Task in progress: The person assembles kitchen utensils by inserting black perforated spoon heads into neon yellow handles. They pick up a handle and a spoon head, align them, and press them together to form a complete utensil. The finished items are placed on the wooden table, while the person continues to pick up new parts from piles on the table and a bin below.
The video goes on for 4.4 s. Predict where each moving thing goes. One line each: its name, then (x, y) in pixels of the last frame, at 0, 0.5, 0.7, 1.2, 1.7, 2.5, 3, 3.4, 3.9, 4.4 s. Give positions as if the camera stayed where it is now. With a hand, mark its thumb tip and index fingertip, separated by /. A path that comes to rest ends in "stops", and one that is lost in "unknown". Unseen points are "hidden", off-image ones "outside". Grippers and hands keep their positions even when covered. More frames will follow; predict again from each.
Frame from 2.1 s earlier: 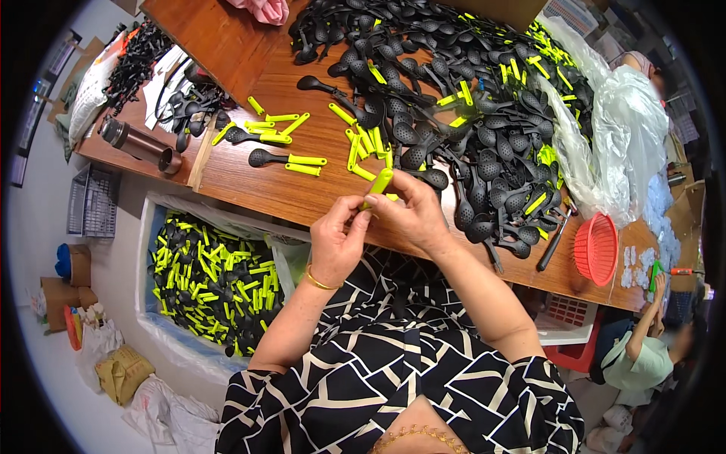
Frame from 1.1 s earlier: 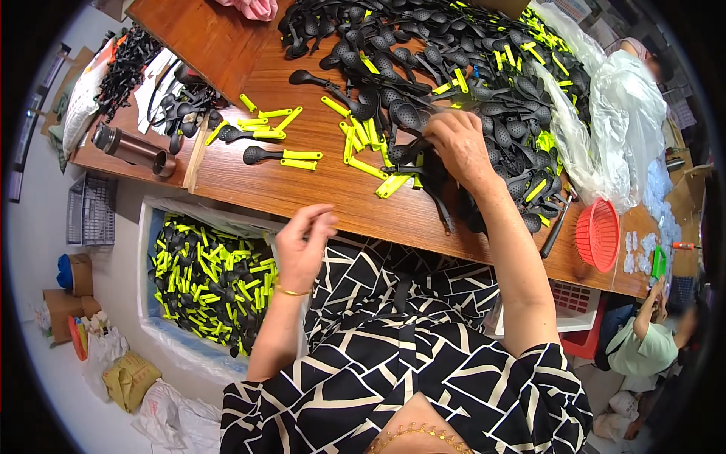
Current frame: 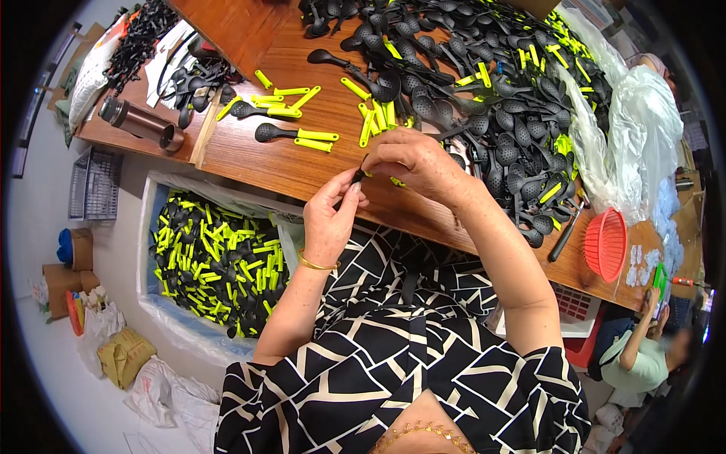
black perforated spoon head: (345, 193) (355, 219) (345, 246) (345, 224) (346, 224) (343, 224) (342, 224) (341, 224) (344, 224) (367, 219)
neon yellow handle half: (392, 188) (381, 202) (372, 225) (347, 160) (349, 161) (347, 161) (347, 161) (347, 161) (345, 161) (384, 148)
neon yellow handle cover: hidden hidden hidden hidden hidden hidden hidden (467, 82) (456, 81) (399, 141)
left hand: (357, 187)/(358, 172) (368, 217)/(371, 199) (362, 223)/(374, 221) (347, 184)/(350, 180) stops
right hand: (380, 171)/(374, 164) (394, 199)/(388, 193) (383, 224)/(374, 215) (417, 125)/(409, 117) (460, 130)/(454, 117) (474, 99)/(471, 91) (469, 79)/(462, 70) (473, 88)/(477, 83) (461, 78)/(461, 75) (415, 140)/(405, 131)

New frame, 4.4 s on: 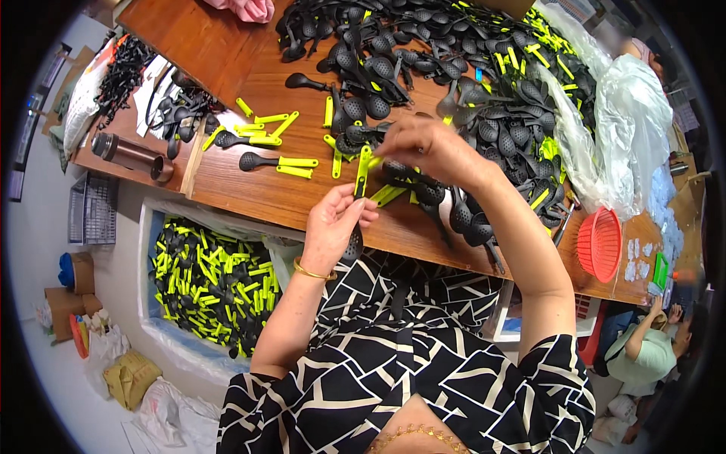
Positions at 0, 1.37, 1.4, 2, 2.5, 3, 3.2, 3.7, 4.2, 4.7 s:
black perforated spoon head: (353, 239) hidden hidden hidden (483, 230) (483, 230) (483, 230) (486, 249) (495, 234) (488, 244)
neon yellow handle half: (363, 169) (357, 223) (347, 222) hidden hidden hidden hidden hidden hidden hidden
neon yellow handle cover: (375, 162) (358, 223) (347, 221) hidden hidden hidden hidden hidden hidden hidden
neon yellow handle half: hidden hidden hidden hidden (503, 194) (503, 194) (503, 194) (531, 207) (519, 250) (498, 245)
left hand: (362, 201)/(363, 188) (341, 238)/(343, 232) (336, 241)/(338, 233) (262, 299)/(258, 299) (272, 305)/(270, 307) (267, 292)/(266, 292) (260, 245)/(256, 235) (481, 250)/(493, 238) (499, 228)/(502, 222) (488, 250)/(497, 241)
right hand: (392, 160)/(381, 152) (363, 242)/(356, 217) (364, 249)/(354, 217) (453, 109)/(472, 90) (504, 116)/(502, 105) (510, 163)/(514, 157) (500, 171)/(500, 165) (517, 195)/(520, 187) (528, 258)/(532, 248) (510, 254)/(515, 245)

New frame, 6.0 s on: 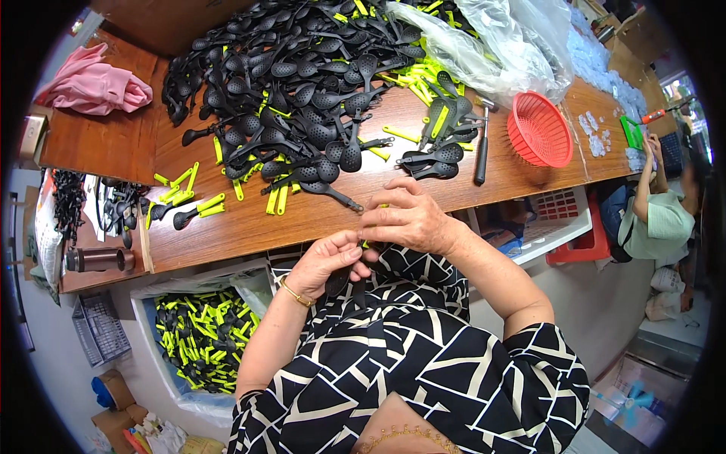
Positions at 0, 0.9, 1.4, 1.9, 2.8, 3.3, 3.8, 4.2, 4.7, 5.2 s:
black perforated spoon head: (338, 278) (347, 241) (350, 251) (326, 237) (180, 215) stops
neon yellow handle half: (370, 233) (348, 172) (354, 182) (351, 208) (198, 174) stops
neon yellow handle cover: (439, 123) (421, 112) (360, 176) (352, 206) hidden hidden hidden hidden hidden hidden
black perforated spoon head: (352, 154) (352, 154) (352, 154) (352, 154) (352, 154) (334, 152) (314, 150) (336, 185) (342, 196) (341, 195)
neon yellow handle half: (400, 134) (400, 134) (400, 134) (400, 134) (400, 134) (400, 134) (373, 130) (359, 144) (358, 165) (359, 158)
left hand: (358, 247)/(370, 238) (349, 203)/(351, 191) (356, 206)/(358, 195) (342, 223)/(340, 215) (301, 199)/(303, 175) (338, 168)/(346, 157) (311, 143)/(316, 124) (342, 190)/(345, 173) (349, 200)/(354, 182) (348, 199)/(355, 183)
right hand: (379, 238)/(366, 234) (415, 132)/(414, 121) (359, 193)/(355, 161) (350, 219)/(348, 202) (386, 147)/(386, 135) (381, 149)/(377, 138) (388, 128)/(387, 122) (363, 152)/(366, 117) (355, 178)/(366, 135) (356, 173)/(368, 134)

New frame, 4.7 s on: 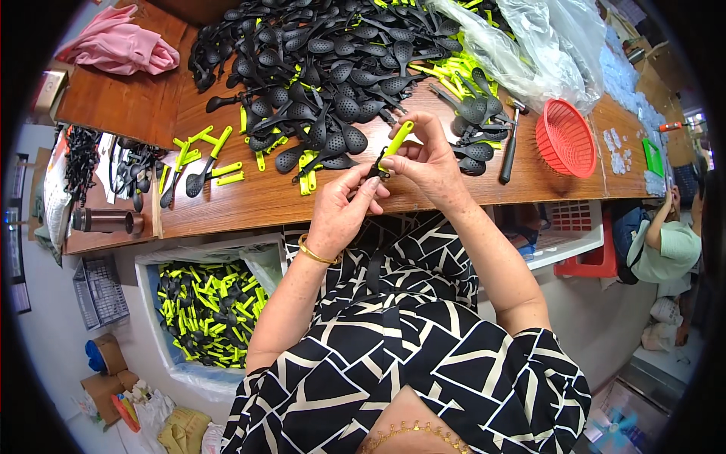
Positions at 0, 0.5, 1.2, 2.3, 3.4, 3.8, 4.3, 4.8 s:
black perforated spoon head: (370, 176) (370, 175) (368, 186) (365, 197) (345, 243) (352, 252) (357, 226) (352, 250)
neon yellow handle half: (396, 144) (397, 137) (397, 149) (390, 161) (348, 175) (355, 202) (352, 198) (347, 193)
left hand: (376, 181)/(382, 165) (376, 180)/(384, 166) (375, 185)/(384, 172) (372, 202)/(379, 186) (350, 202)/(355, 197) (354, 228)/(360, 224) (357, 224)/(362, 223) (346, 220)/(350, 214)
right hand: (385, 160)/(401, 119) (387, 155)/(403, 117) (383, 167)/(393, 139) (379, 178)/(387, 154) (413, 148)/(409, 132) (362, 208)/(365, 194) (353, 211)/(364, 201) (505, 153)/(502, 140)

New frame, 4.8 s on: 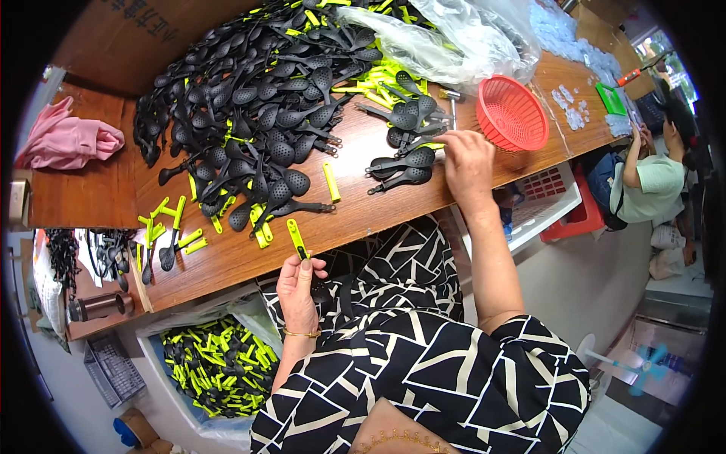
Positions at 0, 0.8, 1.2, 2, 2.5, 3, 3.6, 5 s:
black perforated spoon head: (318, 289) (352, 282) (348, 287) (321, 271) hidden hidden (179, 268) (179, 268)
neon yellow handle half: (297, 238) (336, 217) (336, 220) (335, 233) (221, 242) (195, 230) (186, 224) (186, 224)
neon yellow handle cover: (431, 146) (353, 207) (343, 225) (336, 231) (221, 242) (195, 230) (186, 224) (186, 224)
neon yellow handle half: (191, 238) (191, 238) (191, 238) (191, 238) (191, 238) (203, 242) (272, 216) (323, 207)
left hand: (307, 261)/(310, 253) (346, 247)/(347, 233) (345, 247)/(346, 232) (336, 257)/(333, 248) (213, 258)/(210, 249) (191, 248)/(186, 240) (249, 229)/(234, 217) (294, 168)/(296, 151)
right hand: (447, 150)/(440, 137) (354, 220)/(350, 188) (345, 229)/(334, 203) (334, 241)/(326, 217) (299, 221)/(283, 213) (222, 244)/(217, 242) (275, 200)/(267, 198) (325, 216)/(324, 203)

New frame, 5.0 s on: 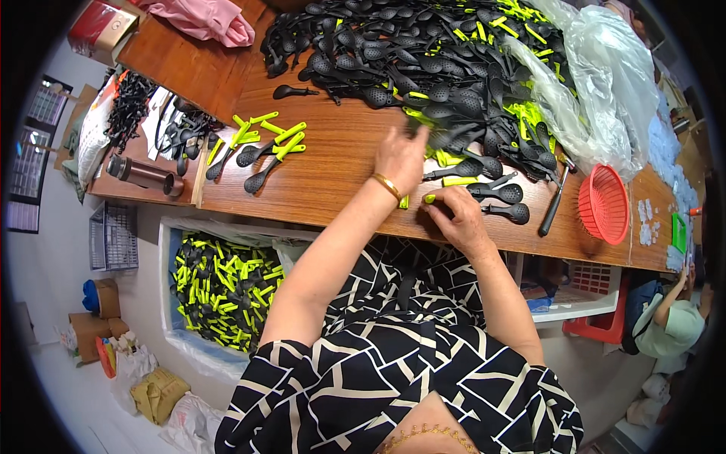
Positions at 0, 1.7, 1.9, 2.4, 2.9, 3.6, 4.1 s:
neon yellow handle half: (431, 199) (451, 190) (433, 219) (389, 201) (414, 174) (423, 169) (424, 166)
black perforated spoon head: hidden (412, 215) (397, 241) (380, 266) (404, 234) (411, 228) (410, 228)
left hand: (414, 151)/(422, 137) (429, 216)/(433, 208) (414, 242)/(416, 242) (387, 229)/(386, 221) (413, 196)/(416, 194) (422, 191)/(425, 185) (421, 191)/(424, 187)
right hand: (427, 208)/(433, 196) (437, 204)/(441, 183) (416, 232)/(423, 216) (441, 204)/(442, 179) (485, 143)/(485, 134) (454, 118)/(461, 101) (550, 113)/(546, 101)

